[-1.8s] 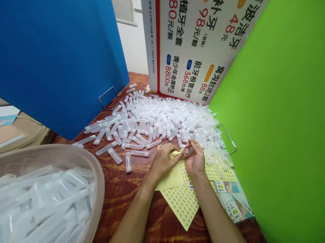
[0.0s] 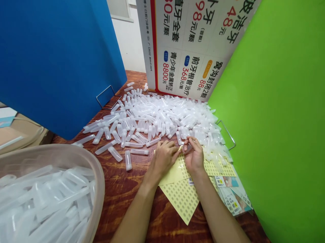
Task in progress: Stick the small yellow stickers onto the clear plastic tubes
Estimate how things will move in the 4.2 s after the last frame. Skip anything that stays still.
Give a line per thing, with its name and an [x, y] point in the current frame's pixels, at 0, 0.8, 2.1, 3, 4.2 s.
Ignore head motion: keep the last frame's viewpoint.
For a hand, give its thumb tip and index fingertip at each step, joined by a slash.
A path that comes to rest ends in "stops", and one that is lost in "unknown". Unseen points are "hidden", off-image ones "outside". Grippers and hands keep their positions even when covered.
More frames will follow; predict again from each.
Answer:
clear plastic tube: [187, 148] [188, 147] [189, 144] [179, 145] [180, 145]
left hand: [181, 150]/[180, 155] [179, 149]/[180, 149] [175, 145]/[175, 148] [176, 142]/[176, 142] [176, 143]/[178, 144]
right hand: [189, 139]/[189, 138] [189, 139]/[190, 138] [188, 139]/[190, 131] [175, 146]/[172, 142] [175, 146]/[172, 142]

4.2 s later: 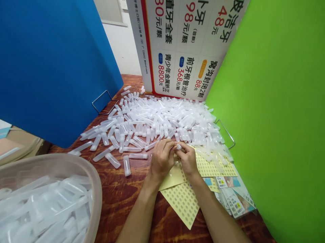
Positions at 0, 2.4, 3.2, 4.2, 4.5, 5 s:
clear plastic tube: [178, 147] [177, 136] [191, 139] [192, 139] [196, 139] [195, 140]
half-used yellow sticker sheet: [173, 170] [165, 176] [174, 167] [174, 165] stops
left hand: [175, 145]/[177, 146] [175, 152]/[179, 150] [178, 155]/[179, 149] [179, 153]/[181, 153] [177, 150]/[179, 152] [178, 150]/[181, 151]
right hand: [174, 148]/[170, 145] [169, 135]/[172, 127] [186, 138]/[190, 133] [188, 138]/[191, 133] [193, 139]/[196, 133] [192, 139]/[194, 134]

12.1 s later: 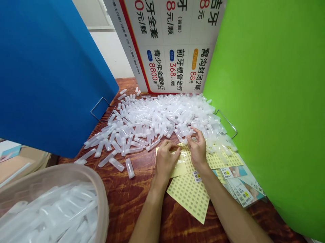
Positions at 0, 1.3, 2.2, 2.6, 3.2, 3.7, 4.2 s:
clear plastic tube: [193, 136] [192, 137] [193, 136] [193, 136] [195, 137] [184, 141] [181, 145]
half-used yellow sticker sheet: [177, 161] [177, 161] [178, 159] [178, 160] [178, 161] [177, 149] [178, 150]
left hand: [178, 148]/[180, 148] [178, 147]/[178, 148] [179, 147]/[180, 150] [180, 145]/[180, 147] [179, 145]/[180, 146] [168, 138]/[167, 142] [172, 141]/[172, 142]
right hand: [188, 135]/[190, 128] [186, 136]/[190, 129] [187, 135]/[190, 128] [187, 136]/[190, 128] [191, 135]/[193, 128] [180, 144]/[178, 134] [175, 143]/[173, 142]

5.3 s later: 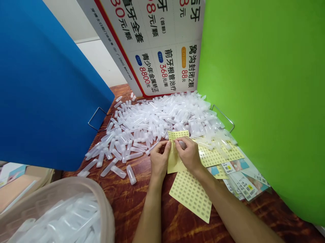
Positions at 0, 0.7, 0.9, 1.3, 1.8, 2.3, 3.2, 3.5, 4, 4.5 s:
clear plastic tube: [182, 144] [183, 144] [184, 143] [185, 143] [184, 144] [184, 144] [184, 144] [184, 143] [189, 142] [183, 142]
right hand: [176, 141]/[174, 144] [177, 142]/[175, 145] [177, 141]/[176, 144] [177, 139]/[176, 143] [175, 141]/[175, 144] [175, 141]/[175, 145] [175, 141]/[175, 145] [175, 140]/[175, 145] [193, 130]/[186, 134] [182, 135]/[183, 131]

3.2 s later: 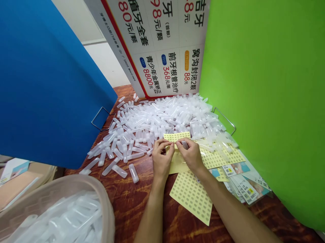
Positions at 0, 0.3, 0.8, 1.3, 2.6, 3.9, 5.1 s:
clear plastic tube: [185, 145] [185, 144] [190, 143] [184, 143] [178, 144] stops
right hand: [177, 142]/[177, 146] [176, 141]/[177, 146] [195, 132]/[188, 136] [184, 136]/[185, 133] [180, 138]/[181, 135] [181, 137]/[181, 135] [179, 140]/[179, 137]

